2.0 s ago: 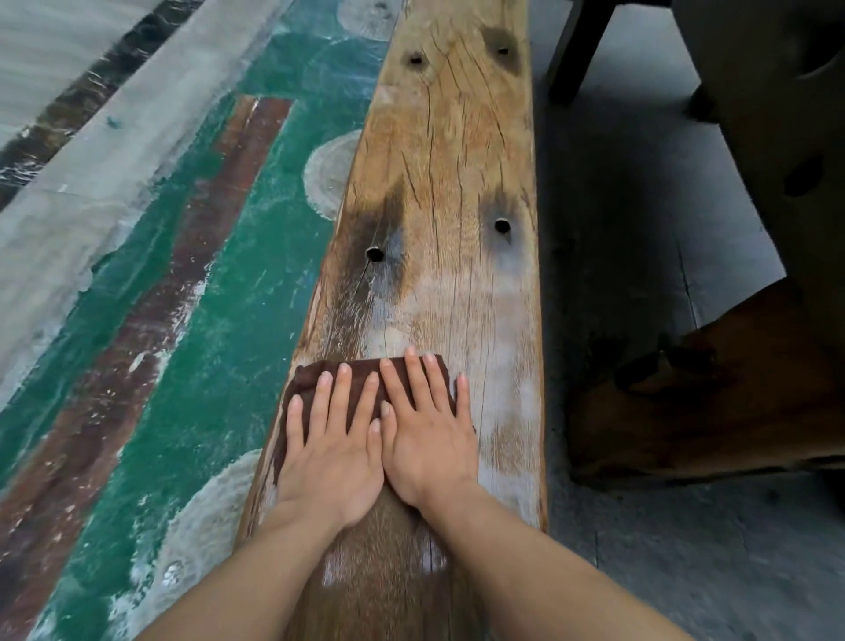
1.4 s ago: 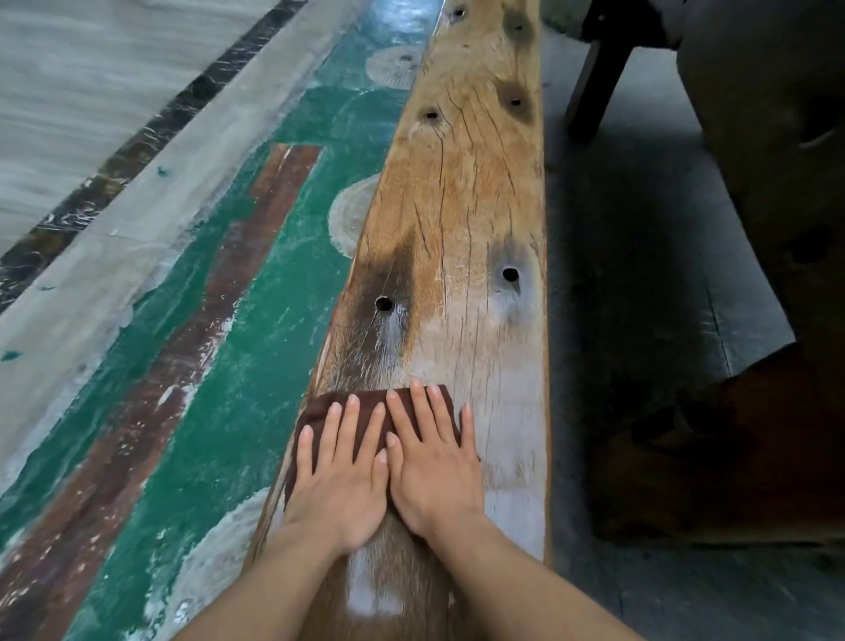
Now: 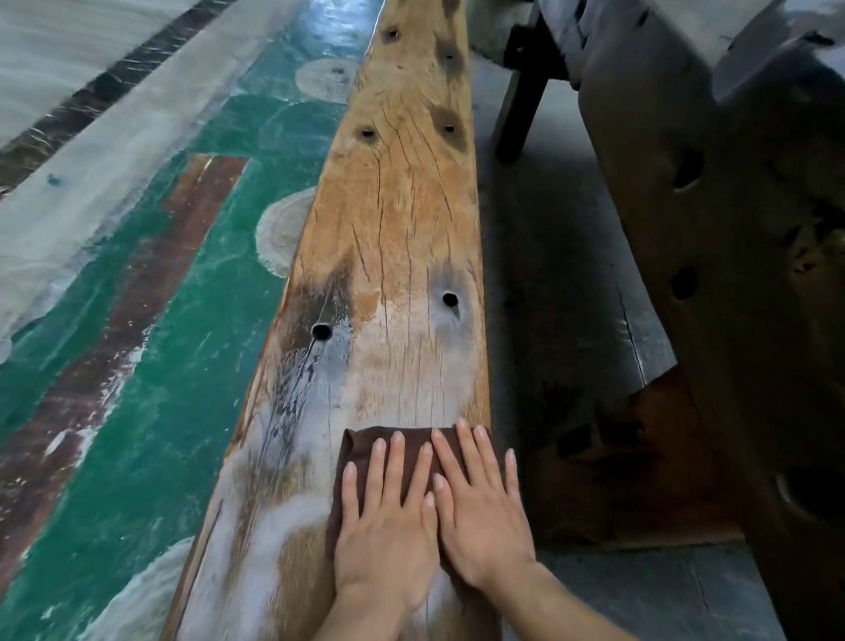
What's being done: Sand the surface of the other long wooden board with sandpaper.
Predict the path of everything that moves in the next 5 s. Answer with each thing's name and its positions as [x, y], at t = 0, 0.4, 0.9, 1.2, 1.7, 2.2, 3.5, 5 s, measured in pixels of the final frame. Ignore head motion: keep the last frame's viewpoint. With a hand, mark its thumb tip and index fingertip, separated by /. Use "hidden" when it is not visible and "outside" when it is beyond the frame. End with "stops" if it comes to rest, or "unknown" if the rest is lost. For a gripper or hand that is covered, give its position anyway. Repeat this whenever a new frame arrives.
dark brown cloth-like sanding sheet: [416, 482] [429, 379] [426, 338] [408, 375] [331, 513] [341, 421] [366, 222] [428, 276]
left hand: [426, 482]/[420, 461] [435, 380]/[430, 340] [432, 335]/[428, 298] [412, 374]/[408, 336] [326, 548]/[333, 504] [342, 416]/[332, 380] [369, 226]/[367, 199] [433, 269]/[432, 265]
right hand: [441, 473]/[444, 425] [446, 371]/[448, 334] [443, 331]/[445, 299] [425, 369]/[432, 331] [349, 504]/[358, 475] [358, 421]/[359, 389] [381, 218]/[382, 196] [449, 263]/[448, 263]

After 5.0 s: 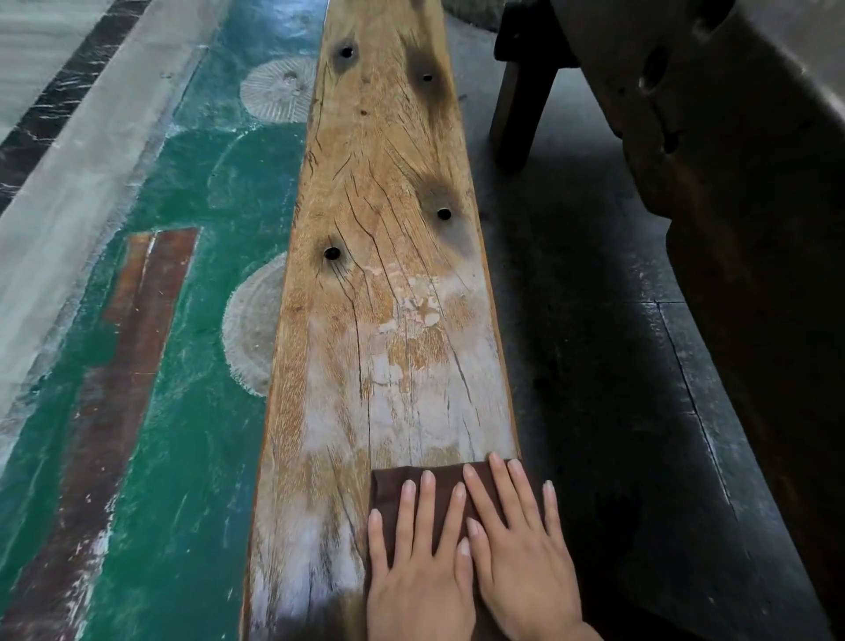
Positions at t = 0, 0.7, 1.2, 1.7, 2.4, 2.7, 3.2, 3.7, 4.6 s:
dark brown cloth-like sanding sheet: [450, 529] [431, 367] [423, 272] [424, 262] [355, 478] [336, 495] [341, 367] [347, 238] [345, 184]
left hand: [458, 532]/[452, 489] [436, 368]/[430, 328] [425, 270]/[419, 240] [427, 260]/[422, 233] [360, 495]/[353, 460] [339, 522]/[328, 483] [339, 378]/[343, 348] [349, 235]/[342, 205] [345, 184]/[339, 157]
right hand: [479, 510]/[474, 475] [451, 358]/[450, 320] [438, 262]/[438, 234] [438, 255]/[439, 227] [372, 456]/[375, 416] [349, 494]/[356, 450] [351, 357]/[359, 328] [361, 229]/[361, 201] [357, 177]/[357, 154]

